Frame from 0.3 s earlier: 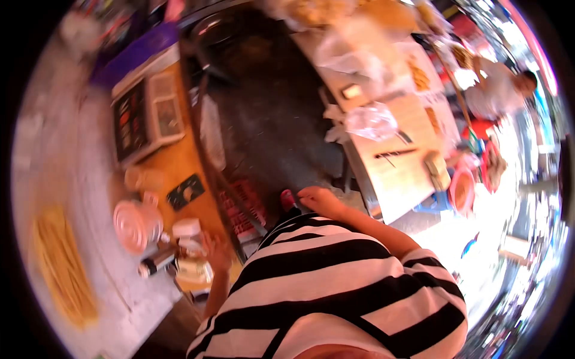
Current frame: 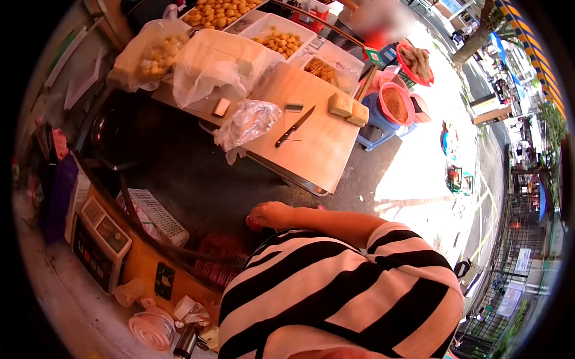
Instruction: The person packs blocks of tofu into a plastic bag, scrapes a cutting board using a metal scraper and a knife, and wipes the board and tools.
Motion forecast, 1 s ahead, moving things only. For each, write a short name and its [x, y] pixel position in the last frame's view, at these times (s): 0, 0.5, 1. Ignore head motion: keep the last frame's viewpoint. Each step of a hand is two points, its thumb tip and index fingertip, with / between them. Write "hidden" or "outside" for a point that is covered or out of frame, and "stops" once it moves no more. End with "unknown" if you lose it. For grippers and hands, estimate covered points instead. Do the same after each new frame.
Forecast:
left hand: [213, 302]/[200, 298] [237, 281]/[223, 275] [351, 213]/[344, 218]
right hand: [257, 222]/[255, 219] [359, 208]/[354, 202] [417, 216]/[414, 213]

